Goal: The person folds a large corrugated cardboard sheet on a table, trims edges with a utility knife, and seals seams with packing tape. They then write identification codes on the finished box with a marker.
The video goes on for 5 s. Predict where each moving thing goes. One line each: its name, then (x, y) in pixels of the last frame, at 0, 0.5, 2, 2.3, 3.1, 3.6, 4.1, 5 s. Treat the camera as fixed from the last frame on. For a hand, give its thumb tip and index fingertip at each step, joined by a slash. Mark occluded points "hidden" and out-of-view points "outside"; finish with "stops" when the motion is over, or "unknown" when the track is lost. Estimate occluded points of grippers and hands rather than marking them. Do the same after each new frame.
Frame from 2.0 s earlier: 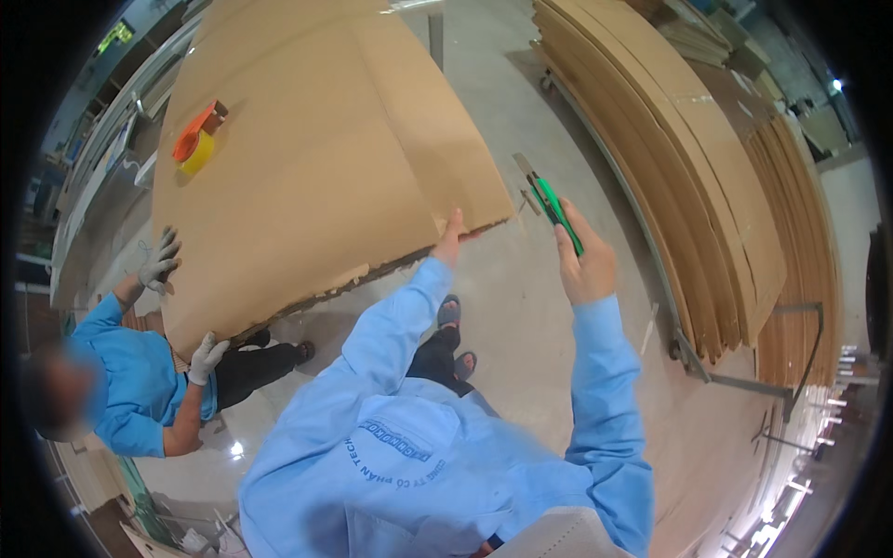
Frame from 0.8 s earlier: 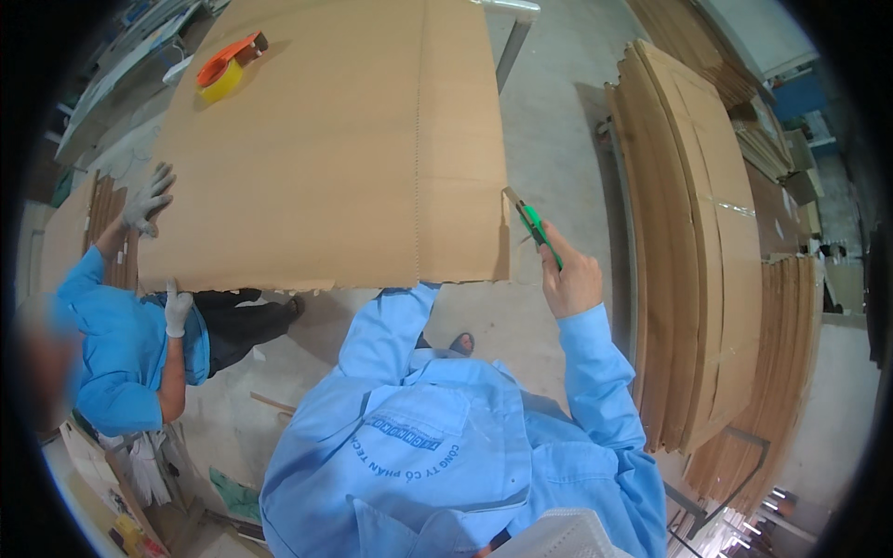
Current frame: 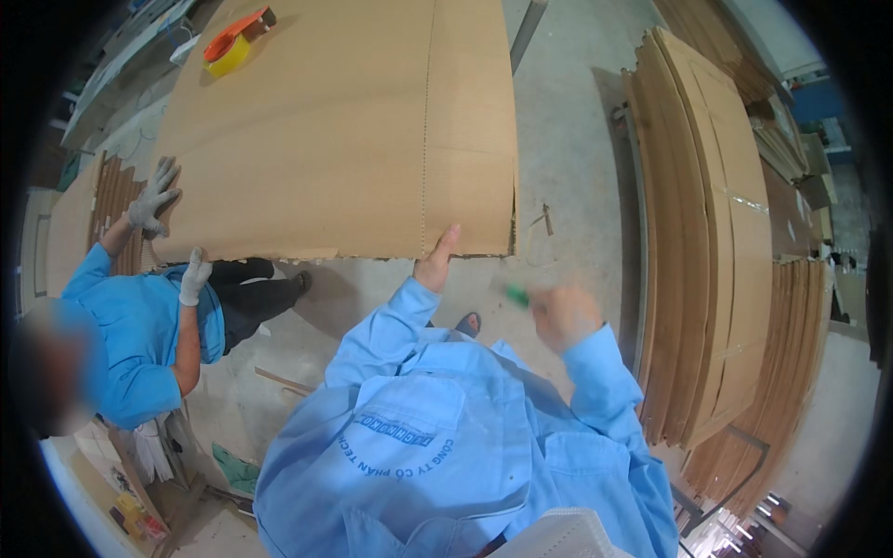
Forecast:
green utility knife: (518, 296) (614, 254) (538, 192) (550, 213) (490, 206) (519, 200) (540, 219) (594, 350)
large corrugated cardboard sheet: (349, 119) (339, 102) (332, 96) (335, 82) (346, 78) (357, 71) stops
left hand: (455, 232)/(454, 218) (417, 199)/(421, 188) (404, 163)/(404, 155) (409, 160)/(408, 151) (425, 179)/(426, 168) (405, 197)/(400, 181) (399, 168)/(404, 154) (434, 137)/(433, 129)
right hand: (537, 307)/(529, 291) (592, 276)/(590, 278) (500, 209)/(496, 194) (504, 223)/(497, 204) (472, 220)/(488, 195) (486, 203)/(484, 190) (502, 227)/(505, 208) (597, 358)/(584, 351)

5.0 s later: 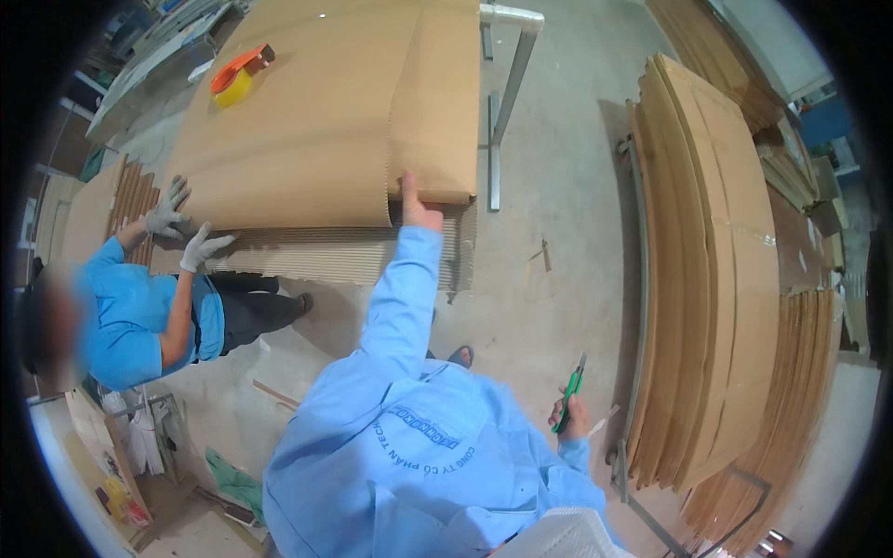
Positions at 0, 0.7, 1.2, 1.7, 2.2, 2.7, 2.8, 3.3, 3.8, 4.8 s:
green utility knife: (572, 389) (586, 361) hidden hidden hidden hidden hidden hidden hidden hidden
large corrugated cardboard sheet: (335, 109) (359, 93) (351, 59) (367, 56) (354, 41) (336, 57) (328, 61) (326, 70) (323, 83) (351, 92)
left hand: (405, 174)/(411, 165) (426, 188)/(425, 192) (441, 115)/(414, 86) (302, 201)/(302, 215) (334, 191)/(334, 217) (305, 181)/(311, 190) (302, 181)/(313, 175) (322, 177)/(333, 170) (403, 290)/(388, 304) (468, 230)/(451, 238)
right hand: (574, 397)/(563, 390) (581, 372)/(585, 358) (601, 302)/(597, 290) (578, 228)/(568, 224) (499, 66)/(481, 61) (341, 158)/(311, 131) (353, 182)/(316, 157) (372, 190)/(332, 178) (359, 201)/(314, 178) (348, 201)/(304, 179)

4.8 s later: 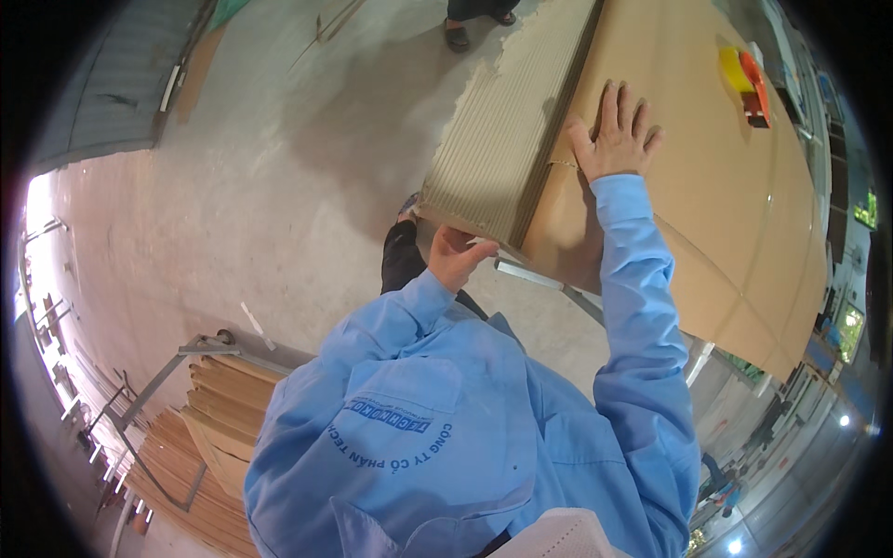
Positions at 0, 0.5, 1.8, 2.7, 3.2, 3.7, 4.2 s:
large corrugated cardboard sheet: (698, 181) (695, 186) (700, 191) (722, 235) (722, 242) (745, 227) (741, 202)
left hand: (491, 243)/(488, 220) (512, 238)/(512, 227) (462, 213)/(448, 159) (523, 265)/(515, 251) (524, 262)/(522, 250) (549, 284)/(577, 247) (576, 144)/(550, 105)
right hand: (571, 119)/(615, 83) (574, 119)/(615, 83) (570, 119)/(613, 84) (584, 107)/(606, 73) (582, 239)/(588, 242) (655, 179)/(661, 171) (597, 115)/(626, 89)

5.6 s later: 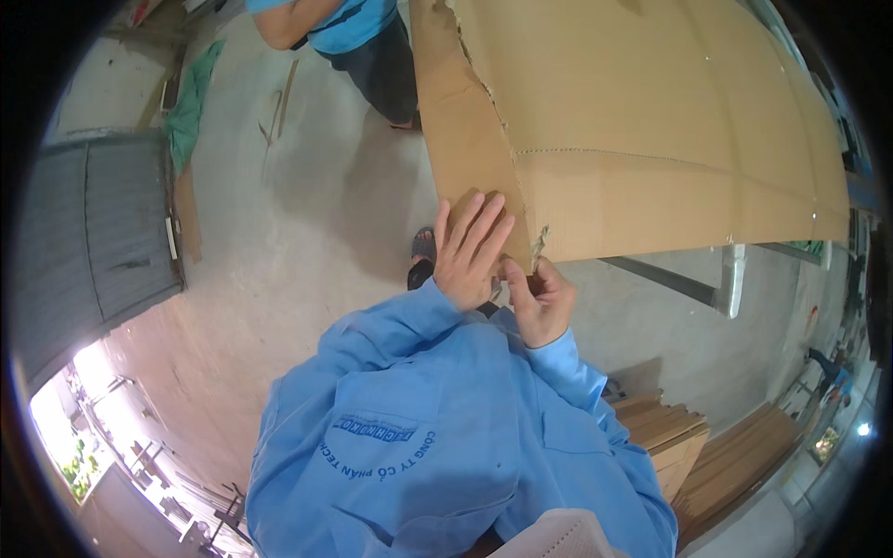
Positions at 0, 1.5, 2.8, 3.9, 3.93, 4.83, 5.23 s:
large corrugated cardboard sheet: (656, 119) (665, 137) (670, 136) (663, 76) (654, 65) (704, 109) (698, 94)
left hand: (494, 257)/(512, 217) (474, 233)/(478, 224) (496, 237)/(500, 229) (493, 213)/(460, 188) (494, 213)/(458, 185) (469, 218)/(458, 203) (474, 217)/(446, 188)
right hand: (509, 266)/(514, 277) (487, 286)/(487, 266) (465, 268)/(472, 278) (394, 127)/(403, 69) (406, 118)/(419, 62) (467, 121)/(470, 79) (547, 129)/(526, 95)

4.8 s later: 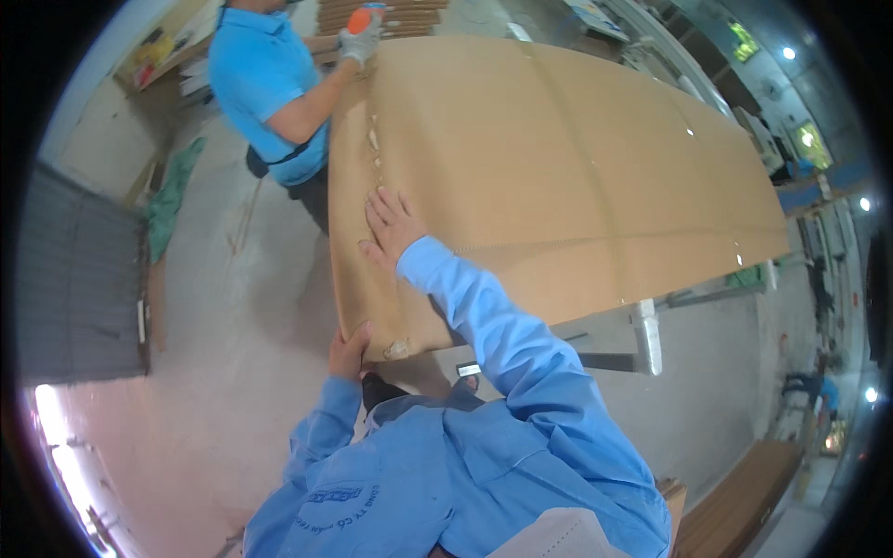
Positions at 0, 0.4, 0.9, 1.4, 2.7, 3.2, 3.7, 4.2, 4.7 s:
large corrugated cardboard sheet: (572, 188) (555, 176) (527, 177) (534, 176) (552, 168) (544, 179) (546, 184) (547, 186) (565, 201)
left hand: (370, 322)/(366, 312) (369, 320)/(355, 298) (401, 287)/(381, 248) (394, 287)/(378, 260) (398, 328)/(395, 322) (406, 324)/(403, 318) (406, 325)/(404, 318) (400, 323)/(399, 318) (404, 319)/(406, 307)
right hand: (366, 242)/(370, 207) (427, 242)/(410, 216) (402, 241)/(389, 230) (399, 242)/(385, 229) (393, 242)/(381, 230) (396, 239)/(384, 227) (396, 240)/(385, 228) (396, 240)/(384, 225) (419, 253)/(408, 218)

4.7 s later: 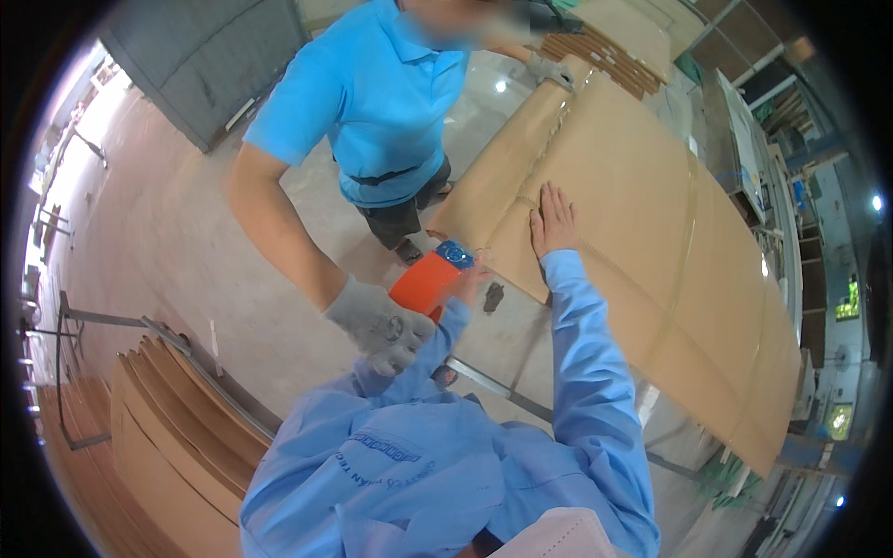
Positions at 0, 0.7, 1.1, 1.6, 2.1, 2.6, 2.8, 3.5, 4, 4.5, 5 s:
large corrugated cardboard sheet: (656, 258) (631, 240) (687, 265) stops
left hand: (476, 254)/(481, 251) (437, 400)/(438, 393) (421, 382)/(431, 379) (536, 315)/(560, 291) (658, 371)/(683, 338) (661, 370)/(683, 341) (687, 422)/(710, 408) (745, 422)/(753, 402) (751, 432)/(759, 411) (756, 449)/(765, 429) (758, 442)/(765, 425)
right hand: (533, 213)/(545, 185) (511, 259)/(501, 230) (493, 257)/(492, 227) (507, 449)/(512, 442) (403, 504)/(398, 497) (508, 520)/(506, 514) (532, 531)/(529, 526) (584, 543)/(582, 539) (642, 536)/(640, 534) (717, 500)/(717, 495) (763, 427)/(764, 421)

